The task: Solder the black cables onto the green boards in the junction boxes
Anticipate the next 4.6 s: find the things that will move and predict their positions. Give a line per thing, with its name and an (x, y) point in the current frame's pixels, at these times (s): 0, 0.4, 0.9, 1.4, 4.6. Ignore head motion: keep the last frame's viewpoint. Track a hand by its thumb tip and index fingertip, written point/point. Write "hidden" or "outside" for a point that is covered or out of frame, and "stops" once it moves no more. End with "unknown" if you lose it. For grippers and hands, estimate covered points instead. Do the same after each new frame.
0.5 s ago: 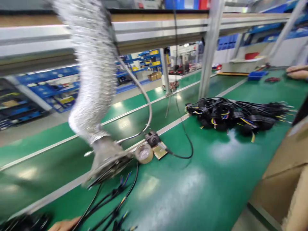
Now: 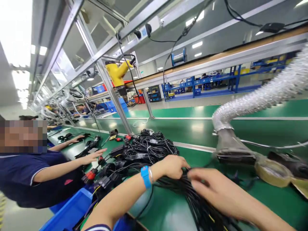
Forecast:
bundle of black cables: (152, 157) (155, 156) (154, 156) (140, 161) (141, 156)
left hand: (179, 165)/(187, 162) (151, 133)/(151, 129) (133, 144)/(138, 137) (125, 145)/(129, 138) outside
right hand: (185, 168)/(185, 162) (180, 162)/(181, 166) (175, 153)/(179, 153) (151, 145)/(153, 144) outside/(153, 222)

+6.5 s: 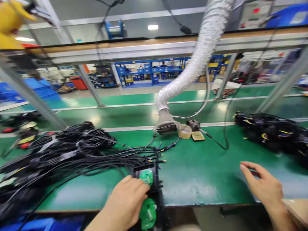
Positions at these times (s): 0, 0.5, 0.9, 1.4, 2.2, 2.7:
black junction boxes with green boards: (148, 196) (185, 170) stops
soldering iron: (204, 132) (204, 132) (204, 132) (207, 132) (221, 130) (213, 138)
left hand: (141, 192)/(147, 194) (182, 167)/(184, 168) (155, 168)/(160, 166) (149, 170)/(152, 167) unknown
right hand: (242, 167)/(243, 166) (265, 142)/(261, 146) (223, 161)/(223, 163) (199, 130)/(202, 126) (216, 124)/(216, 127) (202, 133)/(203, 129)

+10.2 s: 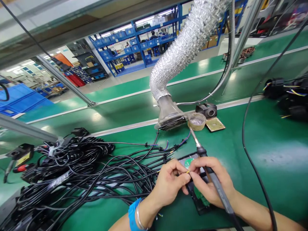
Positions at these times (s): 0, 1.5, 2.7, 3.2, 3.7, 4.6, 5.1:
soldering iron: (210, 172) (210, 172) (211, 184) (212, 183) (214, 182) (215, 162) (217, 168)
single black cable: (182, 174) (184, 176) (182, 180) (186, 185) (190, 189) (185, 169) (184, 169)
left hand: (192, 175)/(185, 175) (187, 179)/(188, 177) (188, 175)/(185, 180) (184, 184)/(183, 184) (203, 204)/(197, 187) (188, 168)/(191, 169) (187, 168)/(191, 168)
right hand: (195, 173)/(196, 167) (196, 171)/(197, 167) (192, 180)/(194, 171) unknown

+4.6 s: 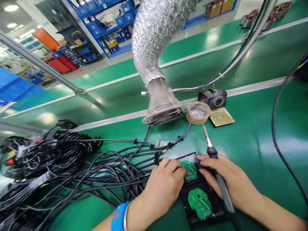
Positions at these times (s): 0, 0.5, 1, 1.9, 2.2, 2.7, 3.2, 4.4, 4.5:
soldering iron: (218, 173) (220, 184) (222, 196) (222, 196) (221, 199) (225, 201) (225, 198) (226, 202) (225, 205)

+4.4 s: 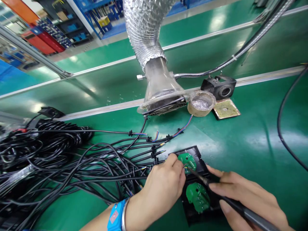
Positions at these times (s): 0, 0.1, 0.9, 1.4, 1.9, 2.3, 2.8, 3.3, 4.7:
soldering iron: (231, 201) (230, 205) (230, 206) (235, 205) (223, 189) (222, 193) (263, 191) (254, 186) (243, 182)
right hand: (223, 196)/(213, 189) (222, 196)/(211, 192) (223, 195)/(213, 195) (229, 200)/(218, 198) (208, 181)/(200, 173) (206, 181)/(198, 171) (244, 190)/(227, 171) (232, 184)/(220, 195) (224, 176)/(218, 192)

